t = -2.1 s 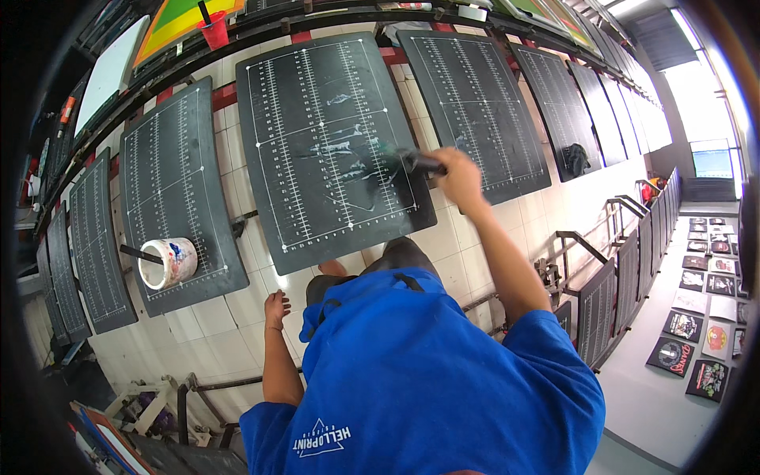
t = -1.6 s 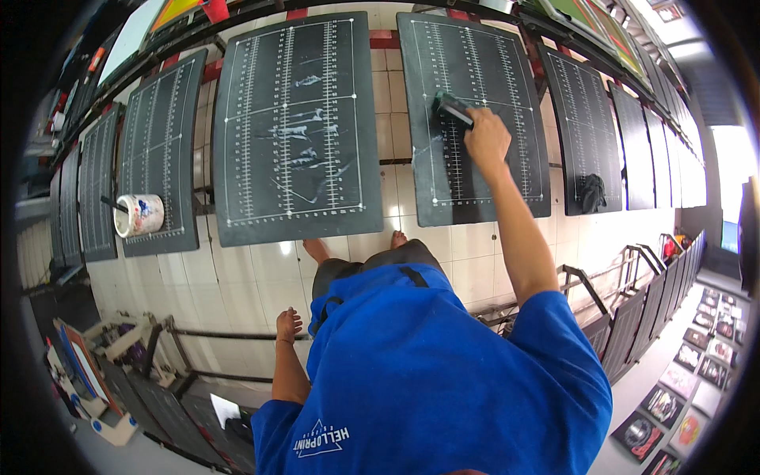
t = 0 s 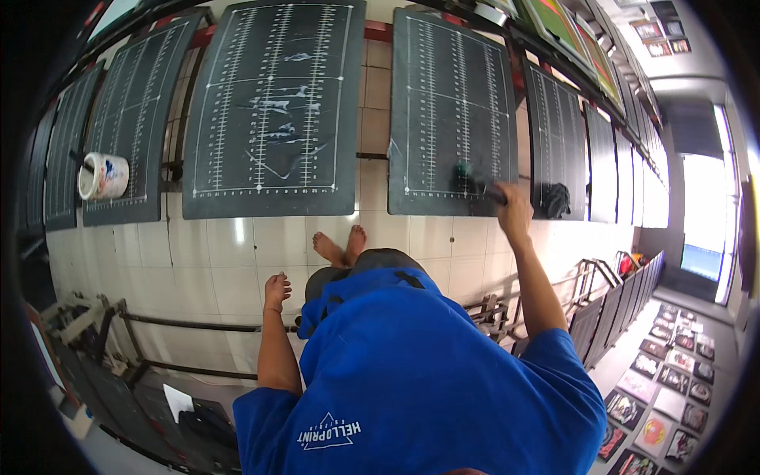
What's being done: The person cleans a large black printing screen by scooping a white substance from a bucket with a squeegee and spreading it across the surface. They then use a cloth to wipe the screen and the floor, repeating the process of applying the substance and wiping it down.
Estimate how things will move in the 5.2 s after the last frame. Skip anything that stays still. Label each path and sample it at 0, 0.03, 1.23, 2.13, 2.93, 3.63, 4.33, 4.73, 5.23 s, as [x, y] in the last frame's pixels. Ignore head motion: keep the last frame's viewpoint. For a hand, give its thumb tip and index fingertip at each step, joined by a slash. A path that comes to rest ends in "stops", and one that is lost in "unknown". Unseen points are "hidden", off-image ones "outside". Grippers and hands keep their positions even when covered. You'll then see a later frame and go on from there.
black squeegee with green blade: [477, 186] [486, 179] [515, 201] [506, 188] [443, 185] [565, 235] [557, 245] [561, 227] [558, 246]
dark gray cloth: [555, 199] [555, 199] [555, 199] [555, 199] [555, 199] [555, 199] [518, 97] [389, 25] [395, 31]
left hand: [282, 271]/[287, 277] [282, 270]/[286, 276] [275, 259]/[276, 267] [233, 237]/[235, 245] [253, 238]/[256, 246] [519, 183]/[512, 177] [505, 97]/[502, 81] [393, 15]/[384, 8] [388, 33]/[386, 29]
right hand: [503, 202]/[497, 183] [501, 203]/[497, 183] [514, 221]/[518, 214] [504, 207]/[509, 203] [458, 211]/[464, 194] [561, 248]/[560, 241] [555, 256]/[553, 250] [563, 242]/[561, 230] [559, 262]/[557, 249]

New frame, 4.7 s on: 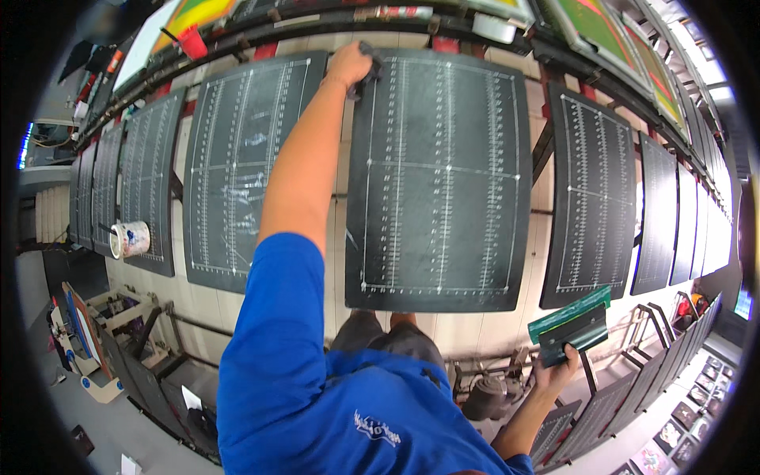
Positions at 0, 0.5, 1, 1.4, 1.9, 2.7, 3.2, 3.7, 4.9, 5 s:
black squeegee with green blade: [571, 327] [553, 357] [564, 319] [594, 301] [580, 320] [579, 299] [577, 292] [571, 275] [605, 264] [607, 263]
dark gray cloth: [367, 68] [375, 74] [364, 154] [342, 158] [356, 140] [358, 186] [349, 274] [334, 320] [517, 293] [515, 305]
left hand: [368, 54]/[361, 46] [368, 78]/[367, 71] [351, 156]/[353, 143] [333, 150]/[324, 150] [353, 125]/[341, 119] [353, 188]/[347, 174] [342, 275]/[341, 263] [334, 323]/[323, 314] [517, 303]/[513, 297] [510, 314]/[508, 306]
right hand: [566, 349]/[571, 328] [545, 379]/[552, 358] [561, 347]/[569, 315] [596, 326]/[598, 292] [583, 347]/[587, 313] [583, 326]/[583, 290] [585, 315]/[581, 281] [584, 300]/[574, 271] [624, 276]/[608, 256] [625, 275]/[610, 256]

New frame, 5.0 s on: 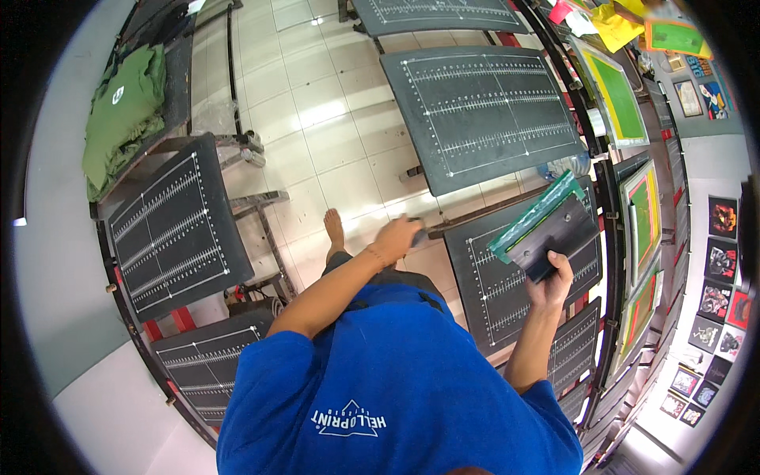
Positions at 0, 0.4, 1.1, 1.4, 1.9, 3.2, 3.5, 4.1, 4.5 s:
black squeegee with green blade: [545, 228] [553, 220] [431, 110] [425, 61] [430, 1] outside outside outside outside
dark gray cloth: [417, 233] [299, 183] [292, 157] [261, 143] [256, 64] [279, 12] [279, 14] [275, 2] [282, 2]
left hand: [407, 232]/[414, 225] [297, 182]/[296, 172] [287, 156]/[284, 148] [256, 139]/[250, 137] [249, 61]/[251, 63] [282, 8]/[282, 11] [284, 10]/[282, 14] outside/[276, 1] outside/[283, 1]
right hand: [550, 257]/[549, 232] [544, 238]/[545, 236] [437, 154]/[442, 144] [438, 104]/[438, 98] [448, 37]/[451, 40] outside outside outside outside

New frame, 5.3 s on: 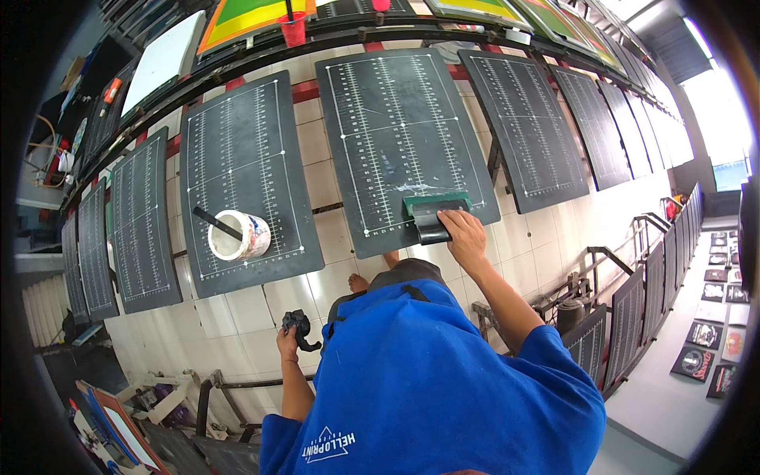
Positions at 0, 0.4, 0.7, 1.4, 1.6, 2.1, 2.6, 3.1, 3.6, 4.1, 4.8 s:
black squeegee with green blade: [436, 217] [422, 176] [448, 239] [443, 172] [451, 218] [453, 203] [443, 208] stops
dark gray cloth: [298, 327] [292, 304] [292, 347] [292, 315] [299, 337] [225, 306] [221, 256] [220, 259] [222, 266] stops
small white paint-stained bucket: [239, 236] [239, 236] [239, 236] [239, 236] [239, 236] [239, 236] [239, 236] [239, 236] [244, 208] [247, 204] [261, 197]
long black spatula: [217, 223] [217, 223] [217, 223] [217, 223] [217, 223] [217, 223] [217, 223] [231, 212] [260, 173] [270, 182] [286, 171]
left hand: [294, 324]/[292, 324] [288, 302]/[286, 301] [288, 344]/[288, 344] [288, 314]/[288, 313] [294, 336]/[293, 335] [221, 311]/[218, 312] [233, 264]/[201, 254] [234, 259]/[214, 254] [265, 234]/[227, 229] [260, 237]/[224, 221] [275, 232]/[235, 207]
right hand: [452, 229]/[441, 212] [449, 194]/[436, 173] [466, 250]/[454, 232] [466, 187]/[453, 166] [468, 233]/[457, 212] [469, 228]/[453, 204] [256, 209]/[246, 187] [228, 191]/[230, 181] [268, 161]/[267, 156] [273, 185]/[271, 181] [290, 165]/[291, 162]

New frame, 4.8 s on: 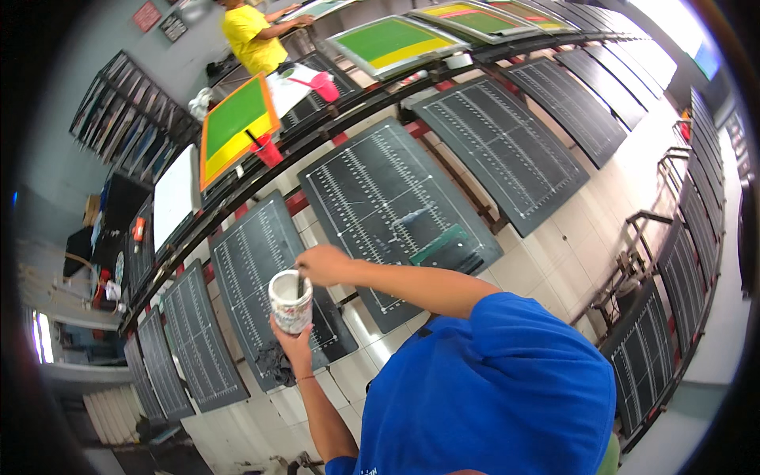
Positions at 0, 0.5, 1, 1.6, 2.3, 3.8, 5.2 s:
dark gray cloth: [274, 362] [274, 362] [274, 362] [274, 362] [274, 362] [274, 362] [479, 330]
small white paint-stained bucket: [291, 302] [329, 231] [333, 233] [333, 266] [334, 243] [266, 301] [262, 320]
long black spatula: [300, 279] [365, 187] [391, 179] [379, 199] [373, 193] [264, 284] [264, 325]
left hand: [312, 326]/[274, 313] [349, 261]/[313, 241] [353, 262]/[323, 248] [355, 292]/[319, 275] [357, 271]/[323, 251] [296, 316]/[266, 311] [461, 353]/[455, 329]
right hand: [302, 274]/[303, 271] [394, 169]/[393, 174] [414, 199]/[410, 192] [426, 196]/[419, 188] [410, 168]/[404, 172] [345, 266]/[347, 254] [487, 312]/[484, 306]

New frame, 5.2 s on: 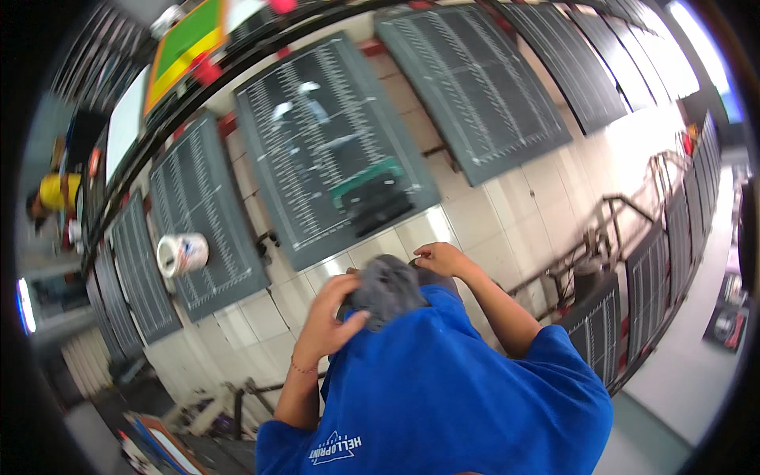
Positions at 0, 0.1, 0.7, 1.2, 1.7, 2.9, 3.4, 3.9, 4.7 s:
dark gray cloth: [386, 291] [456, 291] [444, 261] [420, 219] [414, 171] [410, 194] [436, 185] [449, 196] [418, 166]
left hand: [361, 315]/[356, 285] [430, 306]/[439, 277] [442, 255]/[442, 255] [419, 216]/[416, 212] [412, 172]/[409, 164] [410, 199]/[410, 193] [439, 184]/[437, 179] [446, 200]/[449, 198] [418, 165]/[419, 161]
right hand: [417, 262]/[416, 254] [438, 255]/[437, 251] [468, 267]/[464, 265] [470, 235]/[469, 230] [468, 235]/[470, 227] [470, 233]/[470, 225] [474, 240]/[474, 231] stops

